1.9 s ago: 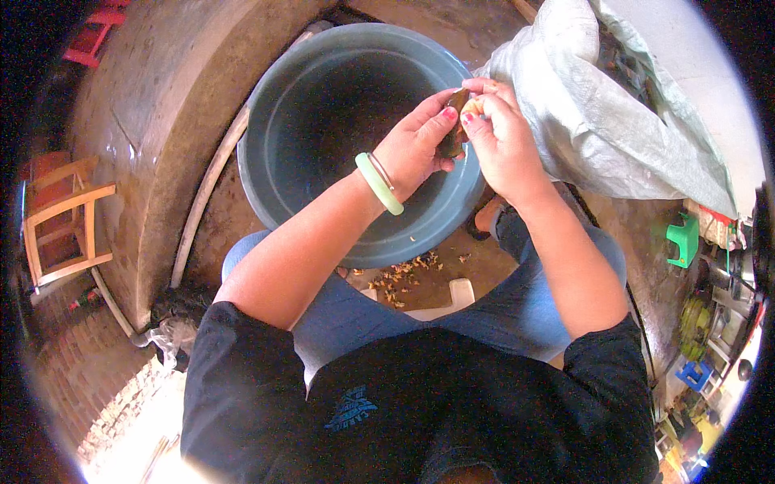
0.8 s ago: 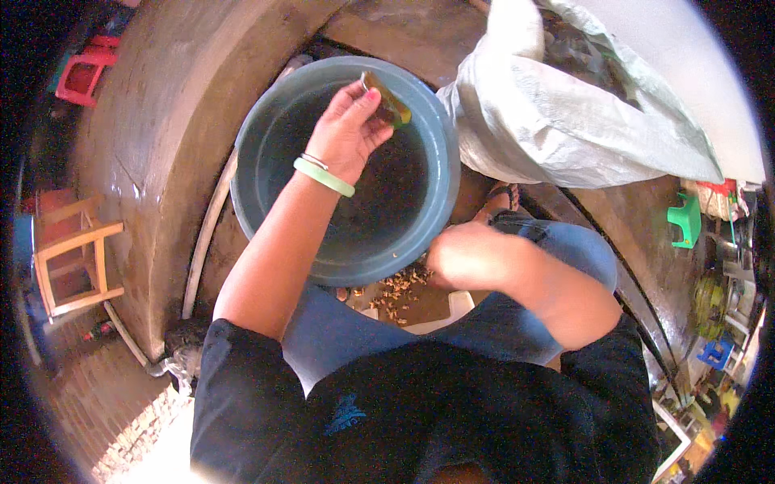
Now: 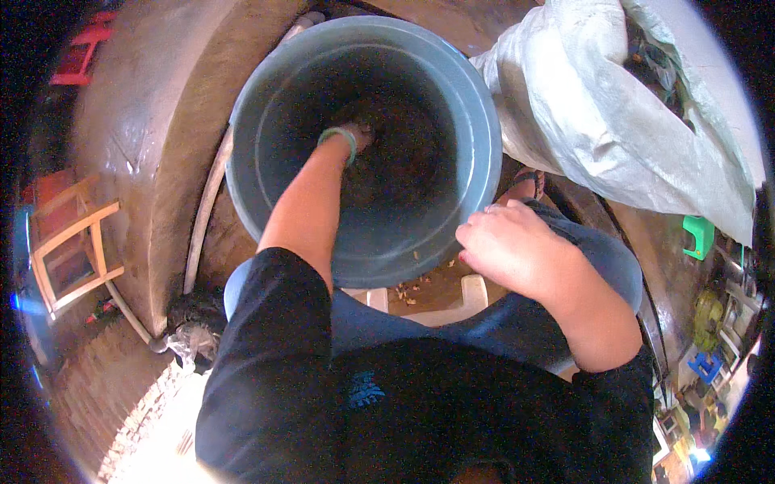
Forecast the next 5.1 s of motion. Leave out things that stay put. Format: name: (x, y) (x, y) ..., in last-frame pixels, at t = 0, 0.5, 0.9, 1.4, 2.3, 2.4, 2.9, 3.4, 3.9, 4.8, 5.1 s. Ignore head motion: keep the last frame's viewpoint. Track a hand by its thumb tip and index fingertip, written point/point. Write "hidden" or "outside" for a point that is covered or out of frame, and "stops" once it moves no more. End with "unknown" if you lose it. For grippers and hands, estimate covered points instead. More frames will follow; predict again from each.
green-brown mussel: hidden hidden (408, 161) (432, 134) (449, 115) (447, 117) (456, 119) (457, 115) (448, 119) (458, 129) (455, 133)
left hand: (375, 138)/(364, 133) (392, 178)/(388, 174) (414, 153)/(423, 153) (416, 112)/(432, 110) (428, 103)/(445, 97) (428, 109)/(441, 98) (457, 132)/(465, 114) (448, 128)/(457, 102) (450, 130)/(447, 91) (461, 149)/(463, 108) (460, 154)/(464, 113)
right hand: (472, 256)/(483, 248) (462, 256)/(473, 248) (462, 252)/(474, 242) (449, 161)/(453, 129) (466, 120)/(471, 93) (457, 131)/(461, 98) (472, 153)/(463, 103) (487, 131)/(480, 99) (477, 140)/(477, 115) (478, 144)/(478, 133) (477, 150)/(481, 142)

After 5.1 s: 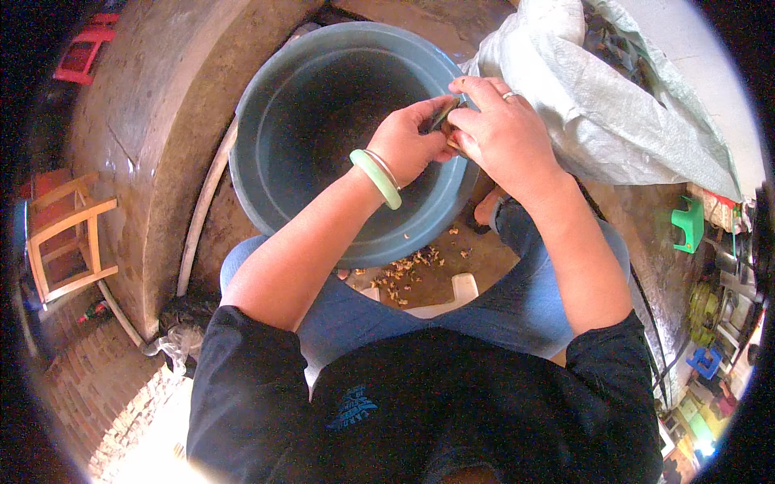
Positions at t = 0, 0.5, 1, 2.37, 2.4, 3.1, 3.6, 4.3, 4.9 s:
green-brown mussel: hidden hidden hidden hidden hidden hidden (422, 113) (434, 98) (432, 104)
left hand: (449, 138)/(453, 104) (451, 119)/(471, 114) (453, 134)/(470, 115) (373, 92)/(370, 95) (367, 112)/(361, 111) (411, 188)/(407, 174) (415, 107)/(425, 107) (443, 120)/(446, 86) (451, 133)/(426, 79)
right hand: (464, 132)/(466, 124) (464, 131)/(464, 122) (475, 128)/(483, 123) (467, 243)/(470, 244) (466, 244)/(469, 247) (453, 250)/(458, 250) (460, 210)/(458, 202) (447, 137)/(448, 90) (451, 114)/(458, 113)

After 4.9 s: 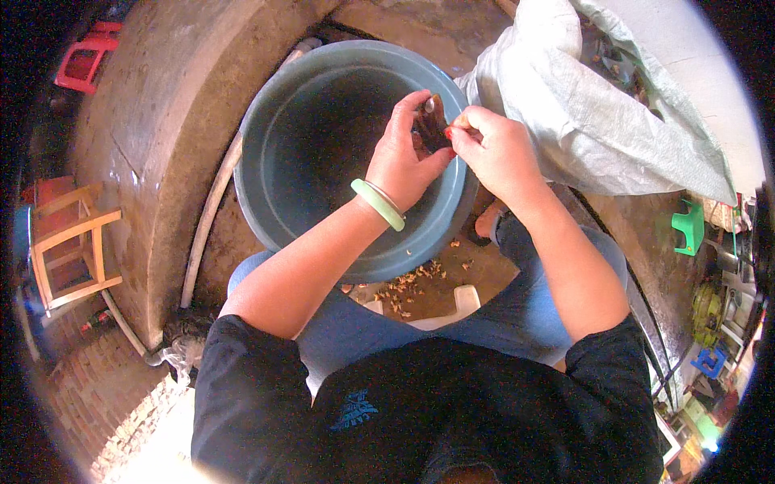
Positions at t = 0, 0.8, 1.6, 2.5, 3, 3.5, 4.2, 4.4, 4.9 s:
green-brown mussel: (432, 123) (436, 116) (444, 124) (428, 139) (457, 130) (436, 122) (440, 127) (441, 123) (450, 111)
left hand: (450, 152)/(425, 99) (434, 134)/(430, 96) (449, 148)/(450, 104) (450, 153)/(453, 150) (445, 143)/(462, 126) (438, 132)/(438, 114) (448, 144)/(441, 120) (449, 145)/(443, 119) (450, 140)/(437, 106)
right hand: (450, 134)/(457, 131) (509, 132)/(508, 131) (460, 169)/(453, 113) (450, 165)/(442, 137) (492, 133)/(477, 100) (468, 143)/(463, 129) (468, 145)/(462, 133) (462, 144)/(460, 132) (454, 137)/(458, 126)

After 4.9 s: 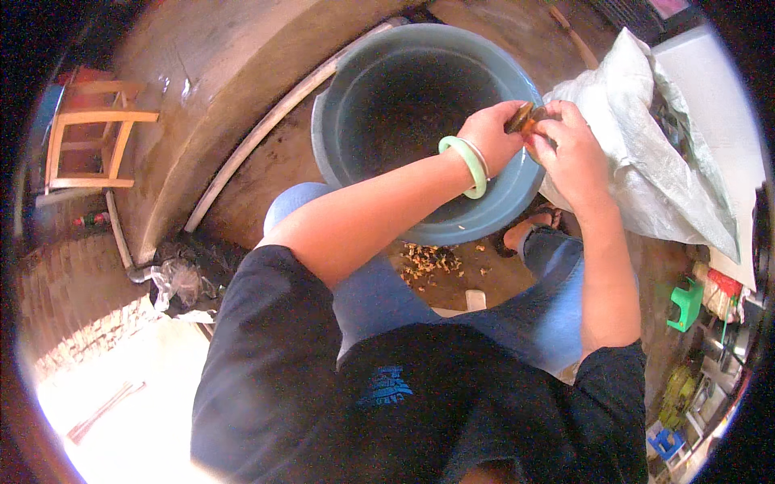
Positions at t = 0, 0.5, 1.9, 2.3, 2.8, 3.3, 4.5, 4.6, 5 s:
green-brown mussel: (526, 121) (523, 126) (648, 95) (679, 169) stops
green-brown mussel: hidden hidden hidden hidden hidden hidden (526, 118) (526, 118) (506, 132)
left hand: (530, 140)/(525, 110) (522, 101)/(525, 97) (669, 85)/(661, 75) (465, 73)/(457, 76) (406, 196)/(405, 185) (418, 185)/(418, 174) (523, 130)/(528, 115) (524, 131)/(529, 116) (512, 148)/(511, 138)
right hand: (537, 138)/(542, 131) (527, 122)/(528, 114) (476, 263)/(475, 260) (504, 235)/(507, 235) (492, 233)/(495, 233) (497, 230)/(498, 230) (532, 147)/(537, 117) (532, 150)/(537, 117) (515, 165)/(520, 128)

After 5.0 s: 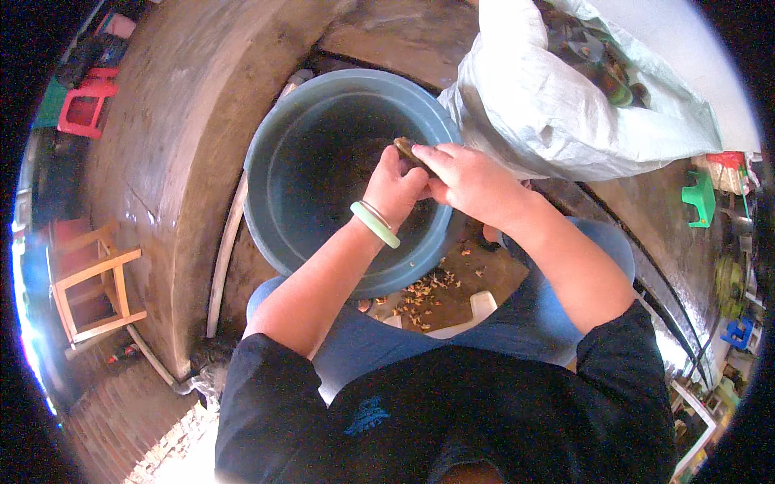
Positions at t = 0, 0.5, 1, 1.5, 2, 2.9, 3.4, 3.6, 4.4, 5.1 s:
green-brown mussel: (411, 155) (411, 155) (413, 144) (409, 151) (420, 144) (425, 151) (433, 149) (431, 156) (418, 134) hidden
left hand: (425, 166)/(423, 155) (433, 165)/(430, 162) (427, 156)/(427, 143) (428, 164)/(434, 153) (424, 156)/(427, 137) (430, 160)/(436, 154) (425, 143)/(450, 137) (426, 147)/(447, 141) (406, 125)/(411, 110) (365, 146)/(356, 138)
right hand: (433, 185)/(419, 146) (432, 181)/(423, 154) (440, 167)/(430, 139) (433, 174)/(423, 143) (459, 148)/(441, 128) (448, 168)/(449, 160) (445, 154)/(447, 154) (443, 155)/(445, 151) (473, 255)/(480, 250) (448, 225)/(447, 210)

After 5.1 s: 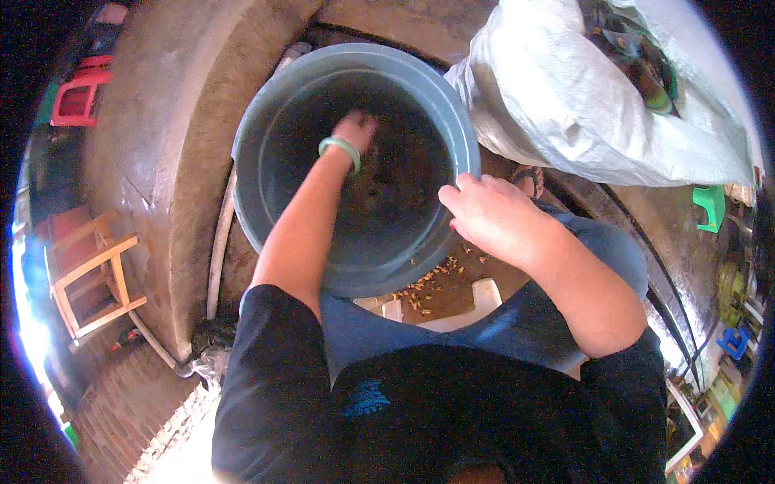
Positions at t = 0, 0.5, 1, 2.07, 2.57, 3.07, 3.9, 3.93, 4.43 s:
green-brown mussel: hidden hidden (436, 107) (440, 140) (427, 134) hidden hidden hidden hidden
left hand: (373, 122)/(364, 113) (409, 193)/(399, 187) (422, 103)/(436, 94) (443, 167)/(455, 137) (428, 134)/(435, 121) (393, 182)/(382, 166) (422, 113)/(426, 112) (419, 113)/(424, 113) (428, 125)/(444, 124)
right hand: (459, 220)/(459, 203) (468, 215)/(469, 211) (470, 135)/(477, 109) (453, 186)/(443, 129) (456, 183)/(444, 124) (473, 204)/(459, 167) (471, 149)/(473, 112) (466, 150)/(469, 112) (446, 156)/(442, 103)

